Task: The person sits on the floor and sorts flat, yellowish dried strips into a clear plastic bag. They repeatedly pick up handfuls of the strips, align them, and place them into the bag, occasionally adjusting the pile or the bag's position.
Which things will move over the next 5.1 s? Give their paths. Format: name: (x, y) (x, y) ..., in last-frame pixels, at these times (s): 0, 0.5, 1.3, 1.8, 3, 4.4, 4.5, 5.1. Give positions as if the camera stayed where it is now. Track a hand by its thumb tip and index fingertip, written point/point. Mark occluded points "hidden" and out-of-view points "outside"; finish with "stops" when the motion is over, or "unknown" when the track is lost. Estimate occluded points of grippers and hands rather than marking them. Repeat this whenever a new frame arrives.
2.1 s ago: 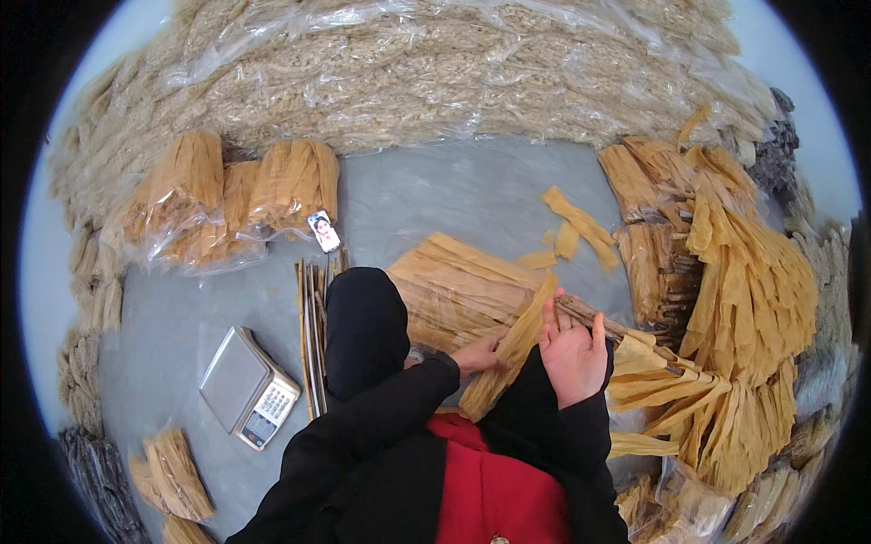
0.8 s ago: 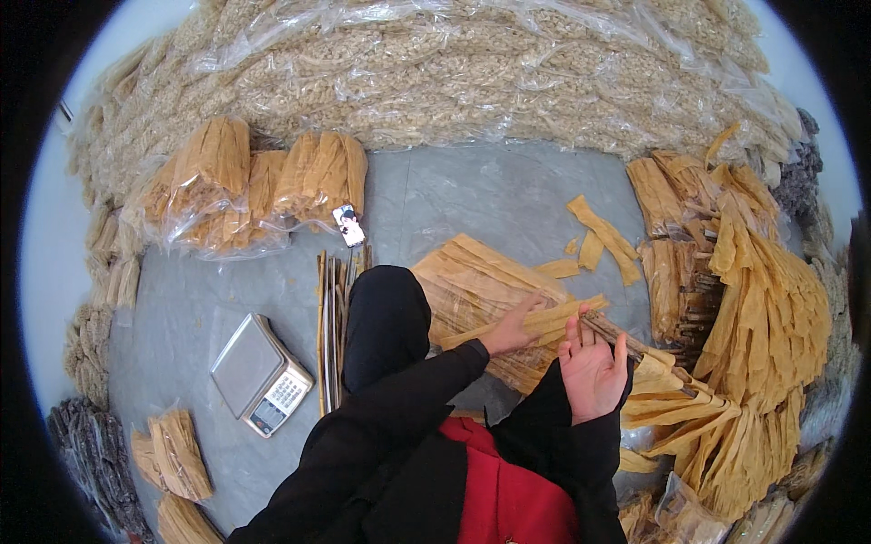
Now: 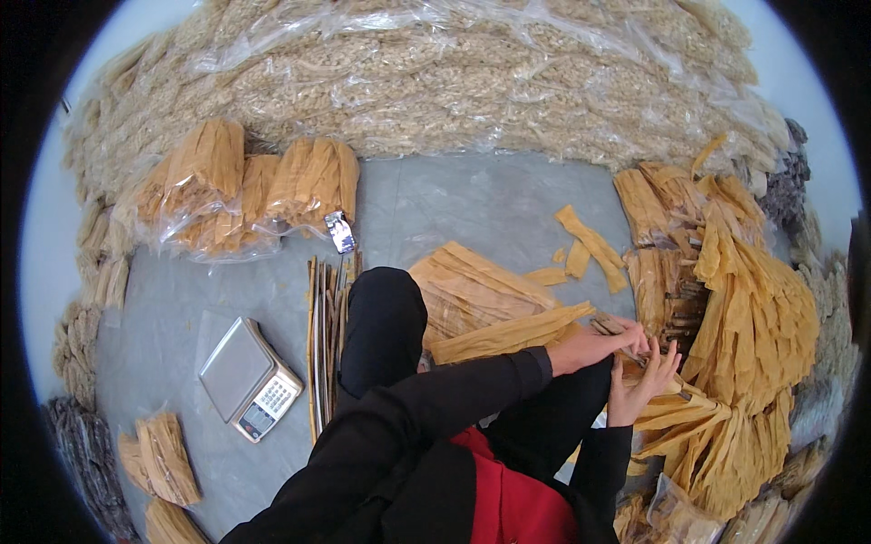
pair of long wooden sticks: (645, 360) (619, 347) (467, 296) (438, 289) (577, 159) (533, 188) (533, 188) (342, 285)
large bundle of dried yellow strips: (680, 412) (659, 415) (694, 422) (689, 414) (661, 402) (646, 416) stops
left hand: (639, 331)/(630, 353) (609, 277)/(590, 323) unknown
right hand: (626, 361)/(658, 340) (647, 374)/(658, 371) (629, 394)/(652, 380) (611, 385)/(648, 359) (624, 336)/(632, 344) (614, 365)/(654, 394) (616, 363)/(655, 393) (630, 371)/(668, 387)

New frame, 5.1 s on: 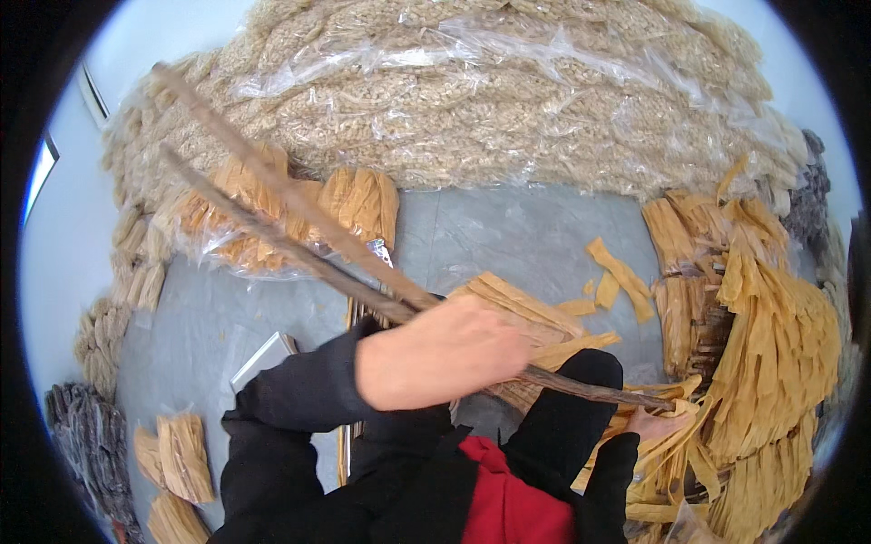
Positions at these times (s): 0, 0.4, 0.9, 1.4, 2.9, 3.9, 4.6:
pair of long wooden sticks: (388, 296) (407, 330) (405, 395) (345, 218) (362, 388) (355, 340) (355, 340)
large bundle of dried yellow strips: (667, 432) (662, 434) (648, 425) (650, 417) (664, 410) (694, 420) (675, 305)
left hand: (504, 363)/(506, 351) (321, 374)/(323, 365) (236, 378)/(237, 365) (258, 361)/(249, 356) (357, 528)/(348, 526) (351, 377)/(331, 351) (530, 346)/(486, 229)
right hand: (653, 396)/(690, 411) (656, 394)/(693, 401) (663, 404)/(696, 402) (675, 413)/(700, 417) (676, 413)/(701, 418) (733, 429)/(748, 437) (746, 345)/(775, 325)

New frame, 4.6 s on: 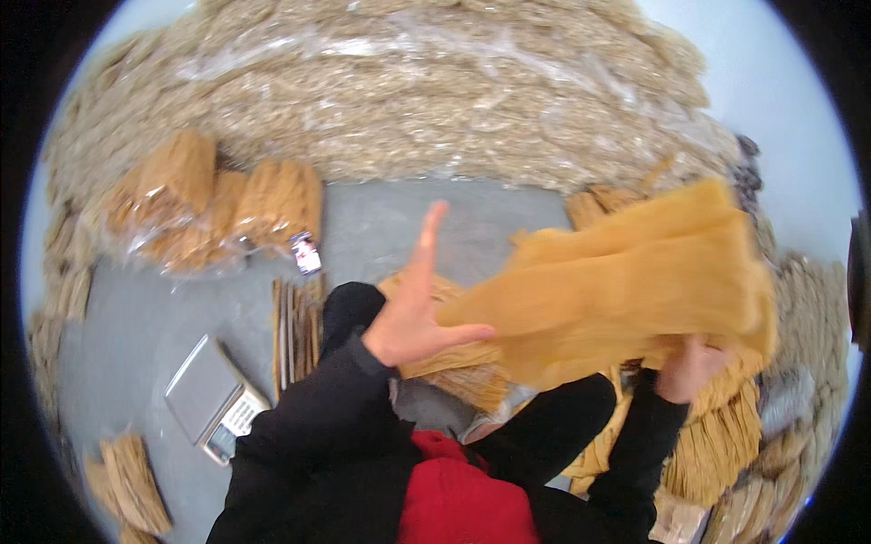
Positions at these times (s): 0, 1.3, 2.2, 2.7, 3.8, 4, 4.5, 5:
clear plastic bag of dried strips: (456, 367) (456, 367) (456, 367) (456, 367) (456, 367) (456, 367) (456, 367) (457, 316)
large bundle of dried yellow strips: (619, 286) (482, 333) (513, 295) (557, 283) (526, 354) (536, 343) (557, 341) (590, 336)
left hand: (489, 326)/(444, 211) (461, 354)/(465, 322) (502, 331)/(479, 280) (513, 320)/(498, 265) (466, 362)/(467, 350) (481, 352)/(490, 337) (522, 320)/(527, 316) (487, 382)/(487, 372)
right hand: (690, 318)/(716, 301) (501, 354)/(499, 327) (502, 340)/(512, 300) (552, 312)/(560, 278) (554, 354)/(537, 328) (547, 361)/(521, 321) (563, 352)/(555, 314) (589, 347)/(598, 314)

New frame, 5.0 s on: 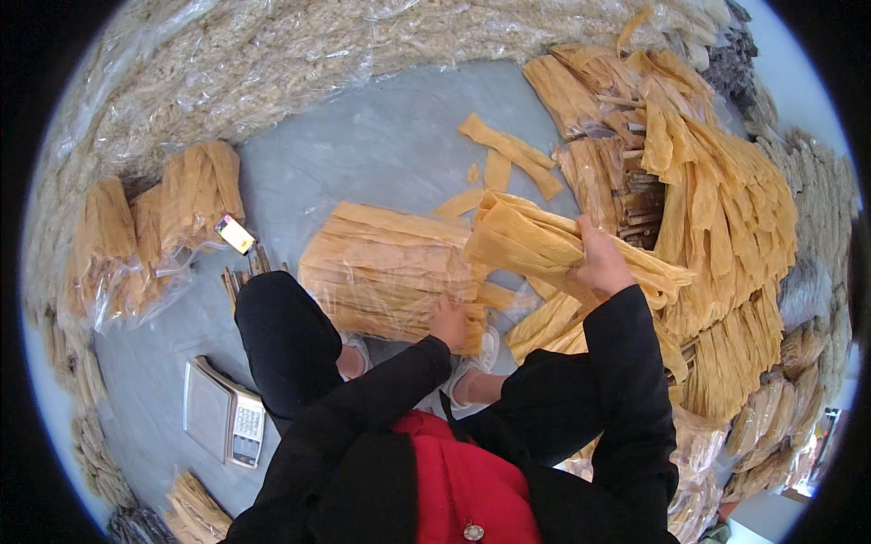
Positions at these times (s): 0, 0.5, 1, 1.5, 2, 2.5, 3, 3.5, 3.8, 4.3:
clear plastic bag of dried strips: (388, 272) (377, 266) (364, 260) (365, 264) (365, 262) (364, 265) (367, 263) (367, 262) (364, 264) (356, 269)
large bundle of dried yellow strips: (572, 256) (527, 281) (488, 306) (483, 295) (474, 293) (451, 302) (473, 289) (461, 288) (451, 283) (444, 296)
left hand: (461, 320)/(459, 308) (435, 293)/(435, 293) (417, 284)/(416, 289) (424, 308)/(419, 307) (440, 306)/(435, 307) (431, 304)/(427, 307) (432, 303)/(426, 305) (435, 307)/(429, 309) (438, 307)/(432, 309) (431, 308)/(426, 309)
right hand: (574, 270)/(579, 225) (544, 300)/(536, 256) (508, 312)/(499, 294) (511, 299)/(494, 279) (475, 287)/(458, 270) (441, 271)/(453, 261) (497, 267)/(506, 270) (508, 260)/(516, 253) (479, 284)/(476, 278) (477, 292)/(461, 292)

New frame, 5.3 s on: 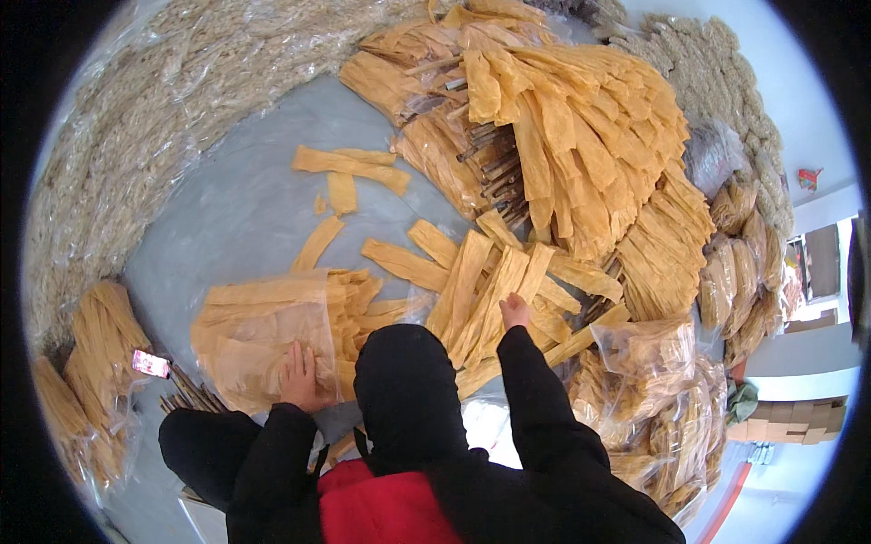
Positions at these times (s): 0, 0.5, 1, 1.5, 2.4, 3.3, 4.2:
clear plastic bag of dried strips: (269, 340) (269, 340) (269, 340) (269, 340) (255, 340) (251, 339) (261, 337)
handful of dried yellow strips: (487, 299) (484, 297) (482, 287) (453, 289) (323, 323) (279, 317) hidden
small handful of dried yellow strips: hidden hidden hidden hidden (388, 256) (388, 256) (410, 272)
left hand: (333, 403)/(307, 349) (332, 409)/(304, 354) (330, 409)/(301, 355) (334, 397)/(308, 353) (292, 327)/(300, 335) (313, 327)/(309, 333) (317, 338)/(313, 341)
right hand: (499, 299)/(508, 293) (504, 311)/(525, 308) (511, 296)/(521, 291) (464, 326)/(492, 319) (401, 322)/(398, 311) (334, 307)/(333, 287) (394, 317)/(425, 288)

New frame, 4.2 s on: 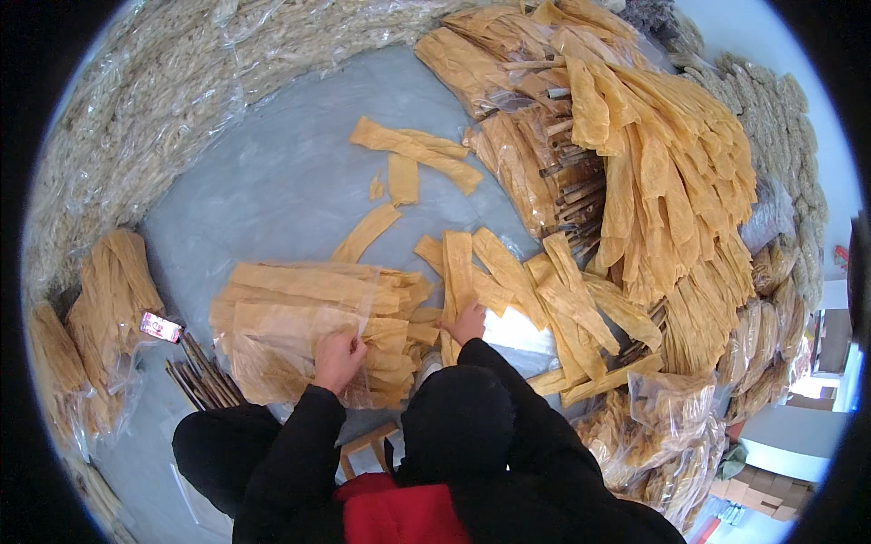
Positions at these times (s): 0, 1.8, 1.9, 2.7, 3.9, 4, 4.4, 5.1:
small handful of dried yellow strips: (470, 283) (506, 301) (508, 300) (419, 325) (441, 323) (440, 319) (402, 315) (407, 308)
left hand: (360, 341)/(355, 343) (366, 327)/(357, 322) (367, 325)/(357, 318) (348, 305)/(345, 310) (371, 317)/(370, 316) (372, 317)/(372, 315) (374, 316)/(368, 314) (375, 334)/(368, 333)
right hand: (439, 323)/(477, 299) (508, 318)/(517, 295) (508, 319)/(516, 292) (437, 334)/(436, 313) (449, 323)/(446, 304) (440, 320)/(437, 311) (384, 309)/(379, 296) (467, 314)/(474, 282)

